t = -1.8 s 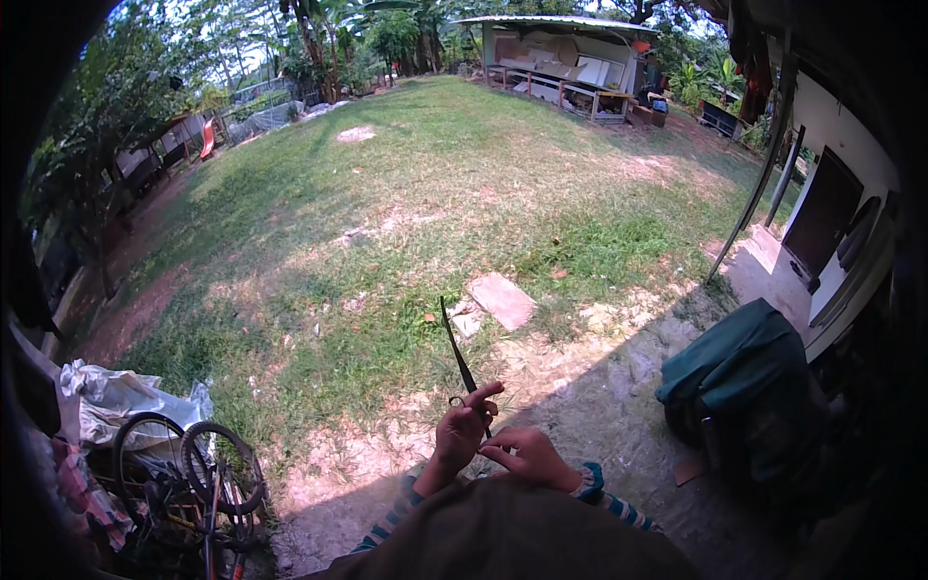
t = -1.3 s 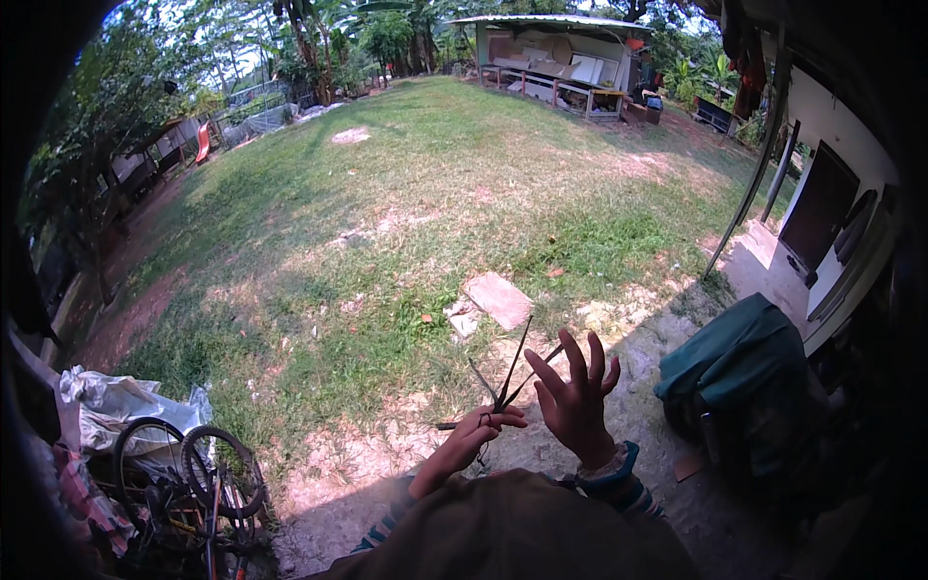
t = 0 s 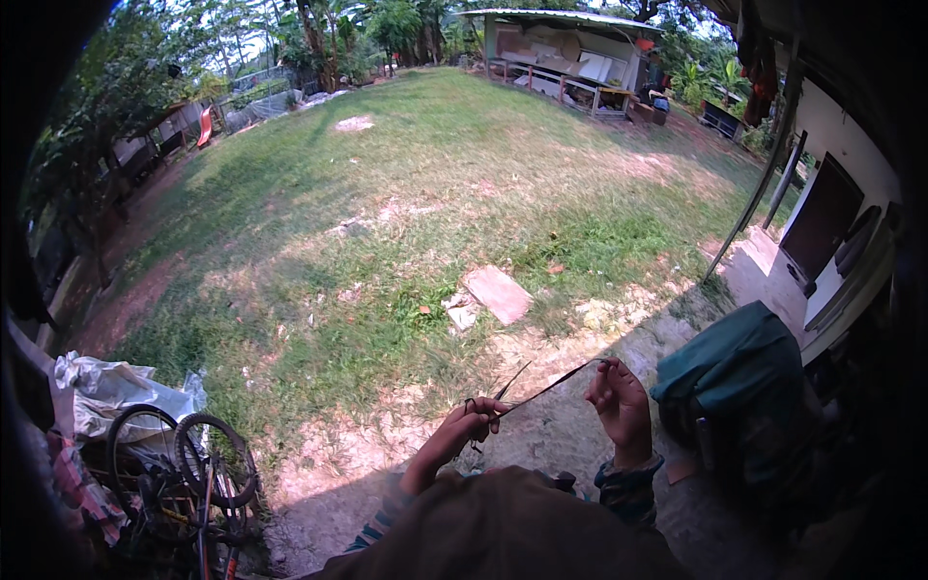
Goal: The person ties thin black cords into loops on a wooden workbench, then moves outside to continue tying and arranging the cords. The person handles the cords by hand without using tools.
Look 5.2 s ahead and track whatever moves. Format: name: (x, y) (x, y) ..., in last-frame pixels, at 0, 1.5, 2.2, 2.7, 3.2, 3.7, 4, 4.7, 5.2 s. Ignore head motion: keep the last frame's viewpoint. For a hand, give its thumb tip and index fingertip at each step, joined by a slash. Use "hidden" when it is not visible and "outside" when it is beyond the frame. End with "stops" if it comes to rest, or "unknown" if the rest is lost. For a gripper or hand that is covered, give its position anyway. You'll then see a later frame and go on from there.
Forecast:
single flat black cord: (552, 386) (511, 371) (527, 374) (526, 377) (486, 369) (462, 387) (456, 390) (460, 378) (478, 387)
left hand: (486, 416)/(502, 410) (490, 407)/(492, 402) (498, 412)/(500, 411) (505, 418)/(507, 412) (497, 408)/(501, 402) (494, 410)/(497, 410) (499, 409)/(499, 413) (492, 408)/(490, 407) (497, 414)/(496, 406)
right hand: (615, 365)/(600, 365) (505, 411)/(502, 408) (507, 416)/(513, 408) (513, 414)/(513, 408) (511, 415)/(511, 408) (509, 415)/(512, 413) (511, 408)/(515, 407) (505, 415)/(503, 411) (509, 410)/(503, 413)

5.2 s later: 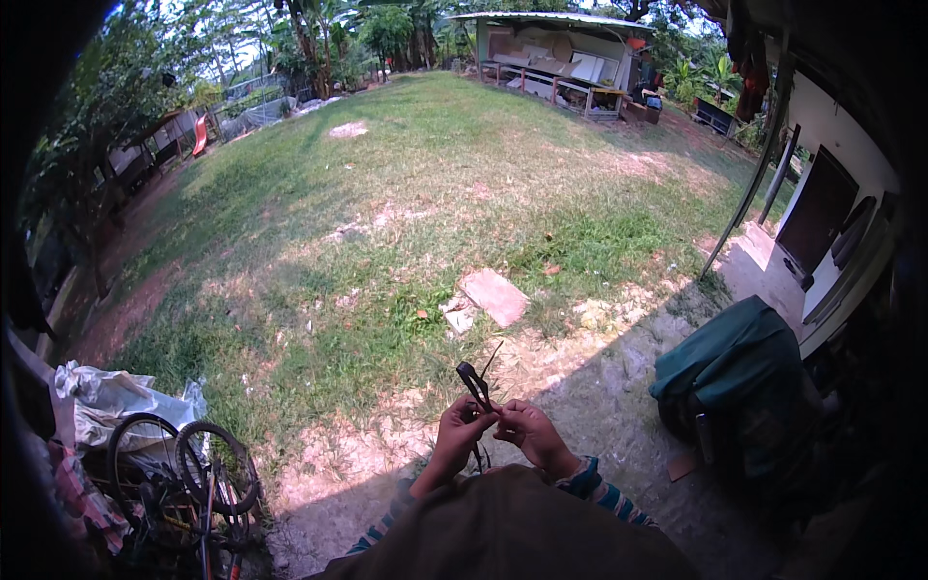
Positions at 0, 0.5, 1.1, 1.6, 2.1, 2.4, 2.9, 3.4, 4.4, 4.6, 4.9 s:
single flat black cord: (474, 387) (470, 396) (497, 374) (521, 383) (525, 389) (510, 405) (506, 422) (498, 419) stops
left hand: (494, 414)/(493, 405) (495, 420)/(498, 408) (495, 413)/(488, 408) (489, 415)/(486, 414) (495, 419)/(489, 413) (500, 423)/(499, 418) (502, 429)/(504, 422) (498, 424)/(498, 414) stops

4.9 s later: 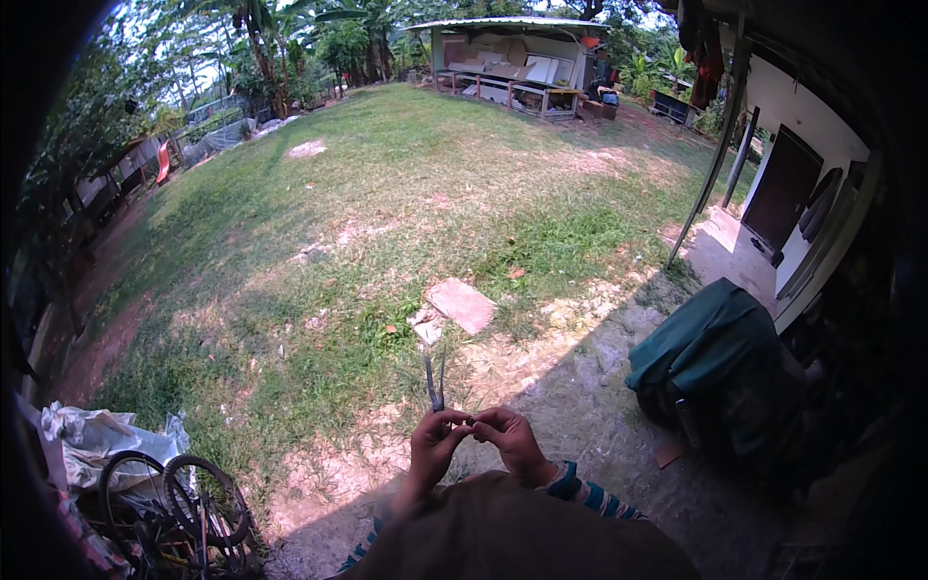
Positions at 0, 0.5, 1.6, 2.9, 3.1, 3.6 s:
single flat black cord: (470, 425) (469, 426) (462, 434) (466, 457) (466, 447) (471, 423)
bunch of thin black cords: (438, 407) (444, 409) (427, 400) (444, 428) (443, 421) (441, 414)
left hand: (467, 428)/(466, 419) (466, 430)/(467, 420) (448, 418)/(449, 415) (451, 426)/(457, 425) (455, 423)/(459, 420) (468, 432)/(470, 415)
right hand: (479, 427)/(472, 422) (476, 428)/(475, 422) (469, 432)/(467, 424) (467, 444)/(472, 442) (470, 442)/(474, 433) (487, 414)/(491, 410)

